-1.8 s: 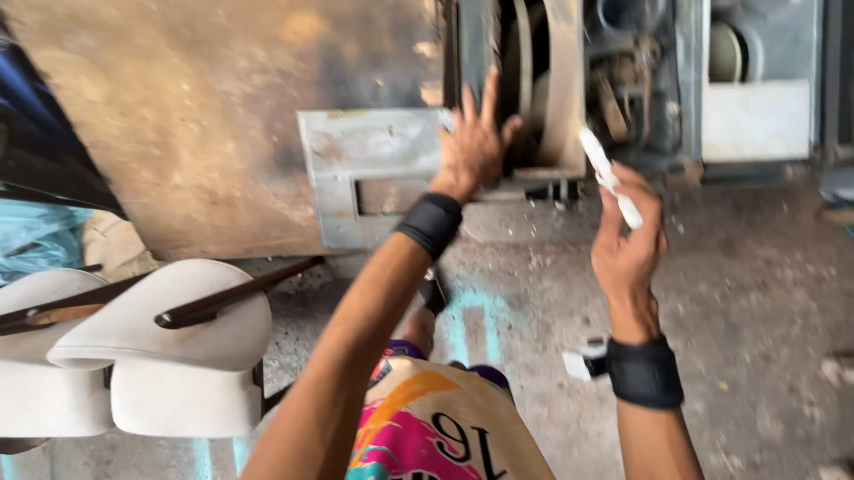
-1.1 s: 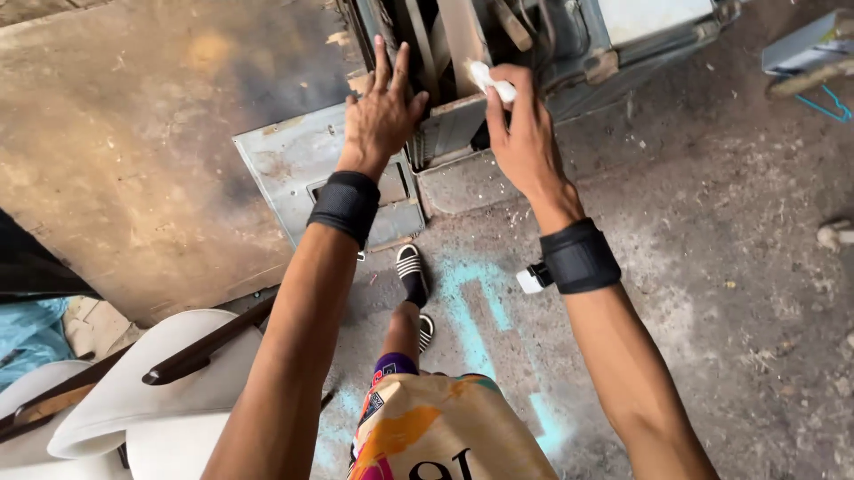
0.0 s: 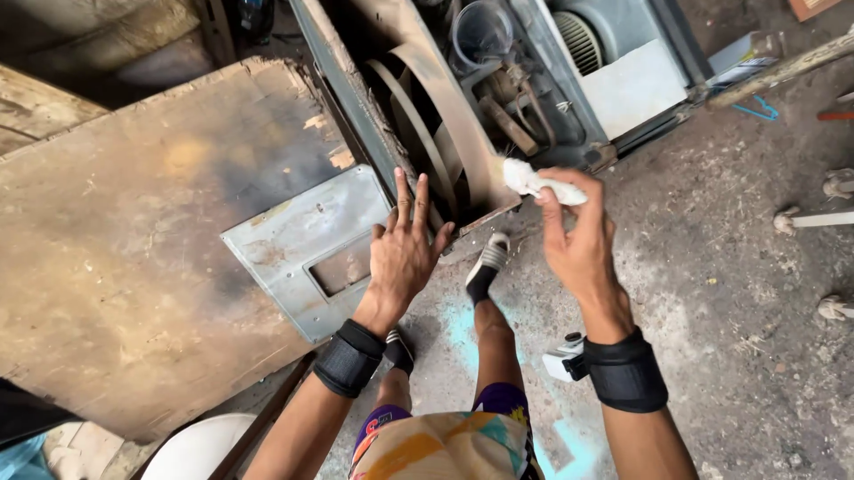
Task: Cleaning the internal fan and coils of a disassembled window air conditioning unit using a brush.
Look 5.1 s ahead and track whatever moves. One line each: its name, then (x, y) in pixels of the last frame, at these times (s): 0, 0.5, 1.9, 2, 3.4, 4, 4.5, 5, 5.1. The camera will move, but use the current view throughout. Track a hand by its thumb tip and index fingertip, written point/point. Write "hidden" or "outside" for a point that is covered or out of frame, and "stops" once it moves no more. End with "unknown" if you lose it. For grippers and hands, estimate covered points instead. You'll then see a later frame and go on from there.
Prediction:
white-handled paint brush: (539, 184) (541, 155) (544, 134) (526, 143) (447, 136) (465, 166) (467, 152) (447, 150) (453, 148)
left hand: (449, 229)/(418, 179) (448, 234)/(417, 183) (447, 215)/(419, 165) (447, 216)/(419, 165) (459, 139)/(452, 132) (478, 165)/(475, 164) (477, 151)/(462, 149) (460, 140)/(450, 146) (467, 137)/(456, 148)
right hand: (541, 199)/(555, 179) (548, 164)/(569, 143) (558, 140)/(581, 112) (532, 150)/(551, 124) (603, 122)/(628, 103) (608, 116)/(630, 101) (611, 119)/(634, 105) stops

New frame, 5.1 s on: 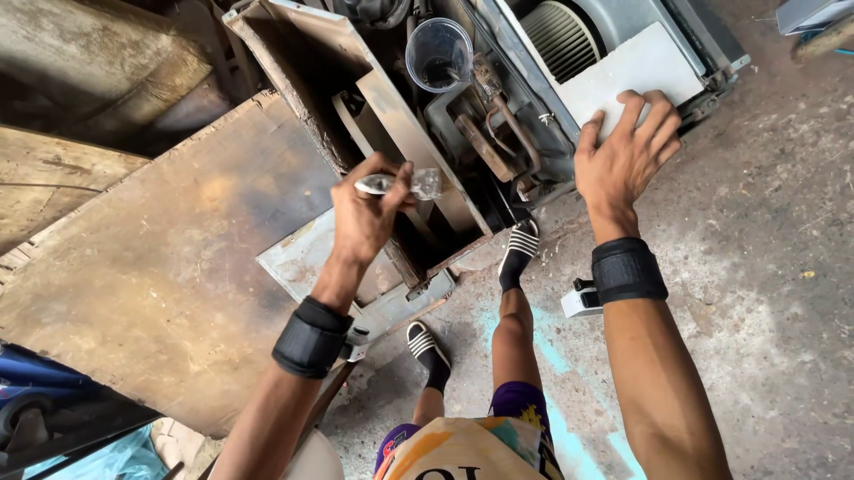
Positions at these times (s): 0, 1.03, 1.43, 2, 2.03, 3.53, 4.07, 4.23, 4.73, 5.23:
white-handled paint brush: (400, 185) (438, 207) (417, 191) (421, 216) (421, 217) (405, 184) (407, 193) (430, 204) (404, 205) (408, 190)
left hand: (412, 174)/(406, 184) (452, 199)/(444, 199) (436, 174)/(421, 190) (442, 202)/(423, 209) (443, 201)/(423, 210) (422, 177)/(404, 180) (421, 183)/(405, 185) (446, 209)/(434, 194) (427, 200)/(410, 202) (422, 179)/(406, 180)
right hand: (601, 125)/(623, 105) (597, 118)/(622, 98) (596, 120)/(621, 100) (579, 137)/(613, 95) (579, 138)/(612, 95) (571, 141)/(603, 105) (568, 135)/(599, 97) (572, 133)/(603, 95) (574, 142)/(604, 106) (573, 139)/(604, 102)

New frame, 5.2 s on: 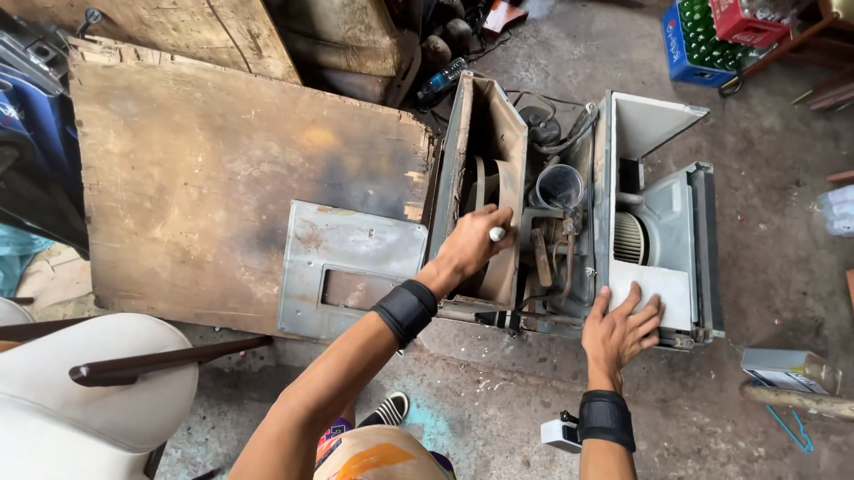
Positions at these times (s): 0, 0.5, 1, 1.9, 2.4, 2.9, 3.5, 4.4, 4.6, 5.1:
white-handled paint brush: (498, 235) (484, 237) (497, 187) (496, 245) (495, 293) (496, 279) (505, 269) (497, 272) (490, 281) (494, 279)
left hand: (511, 235)/(502, 228) (498, 248)/(495, 241) (516, 191)/(502, 184) (506, 249)/(497, 244) (500, 298)/(504, 287) (505, 287)/(503, 278) (513, 279)/(509, 271) (501, 291)/(499, 277) (492, 291)/(489, 280) (495, 286)/(498, 281)
right hand: (603, 293)/(636, 285) (599, 295)/(632, 287) (605, 296)/(638, 289) (608, 297)/(641, 290) (609, 296)/(644, 289) (610, 295)/(645, 288) (609, 296)/(643, 290) (607, 305)/(643, 301) (606, 303)/(641, 299) (606, 296)/(636, 294)

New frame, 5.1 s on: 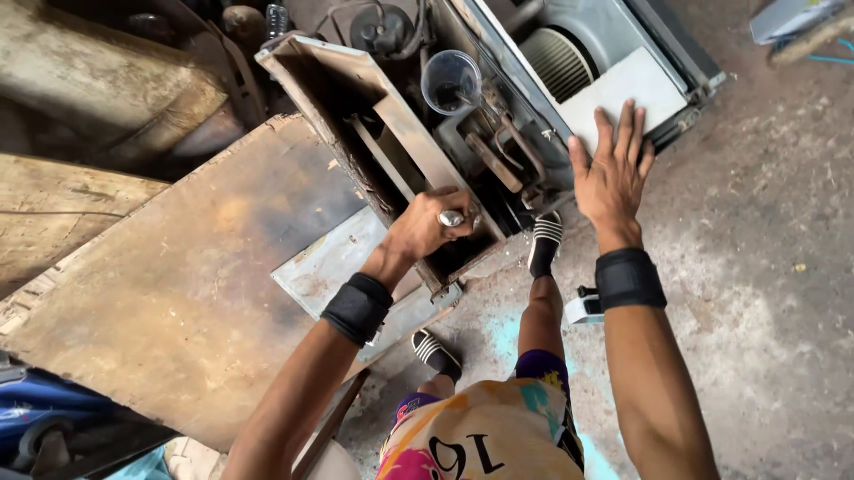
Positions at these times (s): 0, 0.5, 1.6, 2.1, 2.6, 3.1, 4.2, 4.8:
white-handled paint brush: (455, 219) (450, 226) (440, 228) (427, 223) (423, 213) (430, 215) (437, 216) (433, 205)
left hand: (460, 224)/(459, 218) (462, 229)/(459, 226) (450, 226)/(446, 227) (441, 224)/(434, 222) (437, 212)/(428, 213) (446, 211)/(434, 214) (448, 217)/(439, 216) (441, 223)/(438, 196)
right hand: (569, 141)/(597, 110) (578, 139)/(596, 109) (578, 140)/(595, 112) (574, 138)/(591, 111) (574, 140)/(591, 110) (574, 142)/(590, 113) (567, 139)/(583, 108) (423, 215)/(418, 190)

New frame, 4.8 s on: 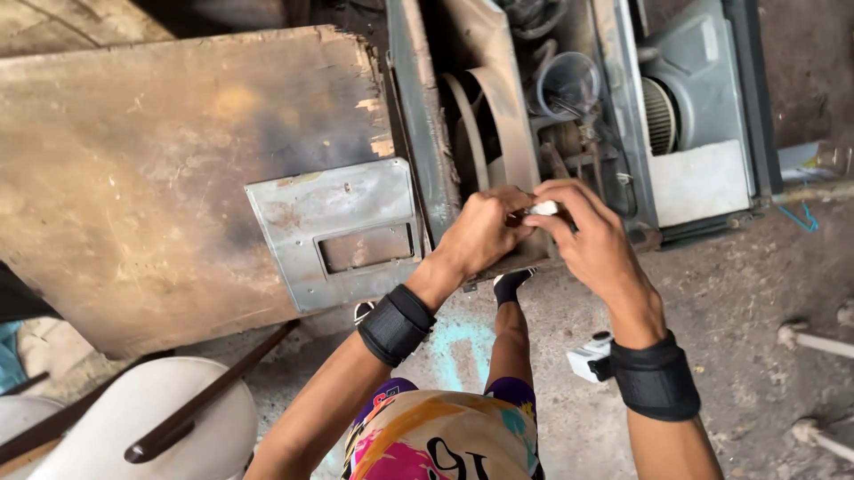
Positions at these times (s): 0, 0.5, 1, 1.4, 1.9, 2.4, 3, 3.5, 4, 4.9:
white-handled paint brush: (536, 209) (531, 222) (518, 226) (506, 238) (538, 200) (585, 191) (595, 210) (519, 228) (503, 219) (517, 207)
left hand: (527, 229)/(536, 201) (468, 210)/(408, 151) (470, 217)/(413, 152) (470, 212)/(414, 148) (464, 215)/(419, 161) (475, 246)/(429, 184) (465, 249)/(429, 196) (474, 259)/(437, 202) (476, 258)/(447, 205) (450, 270)/(446, 213)
right hand: (529, 217)/(540, 192) (554, 236)/(529, 215) (541, 237)/(518, 219) (528, 241)/(510, 229) (553, 210)/(563, 195) (596, 219)/(620, 209) (610, 224)/(650, 223) (528, 240)/(540, 220) (490, 270)/(477, 249) (489, 239)/(473, 217)

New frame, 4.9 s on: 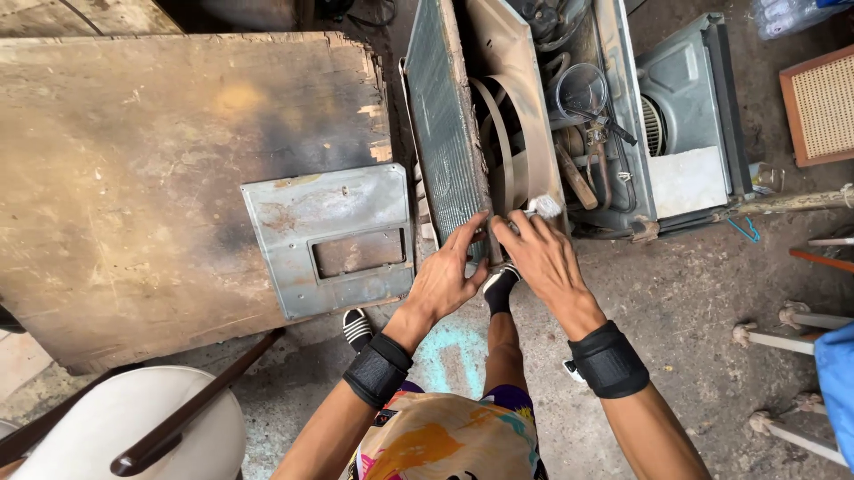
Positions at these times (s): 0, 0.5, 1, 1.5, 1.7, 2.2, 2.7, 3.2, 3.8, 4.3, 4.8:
white-handled paint brush: (542, 208) (542, 214) (533, 241) (517, 213) (527, 239) (519, 191) (502, 194) (510, 187) (518, 191) (526, 189) (513, 110)
left hand: (484, 266)/(481, 211) (470, 266)/(471, 224) (536, 244)/(534, 223) (515, 201)/(521, 204) (531, 226)/(530, 233) (523, 182)/(521, 183) (512, 181)/(509, 197) (522, 174)/(522, 185) (531, 190)/(512, 195) (540, 180)/(529, 185) (537, 95)/(518, 106)
right hand: (513, 239)/(501, 218) (507, 229)/(505, 212) (535, 262)/(541, 243) (629, 232)/(652, 192) (634, 230)/(660, 188) (639, 230)/(658, 190) (629, 227)/(650, 189) (629, 225)/(653, 187) (630, 225)/(655, 188) (629, 225)/(654, 188) (631, 234)/(656, 195)

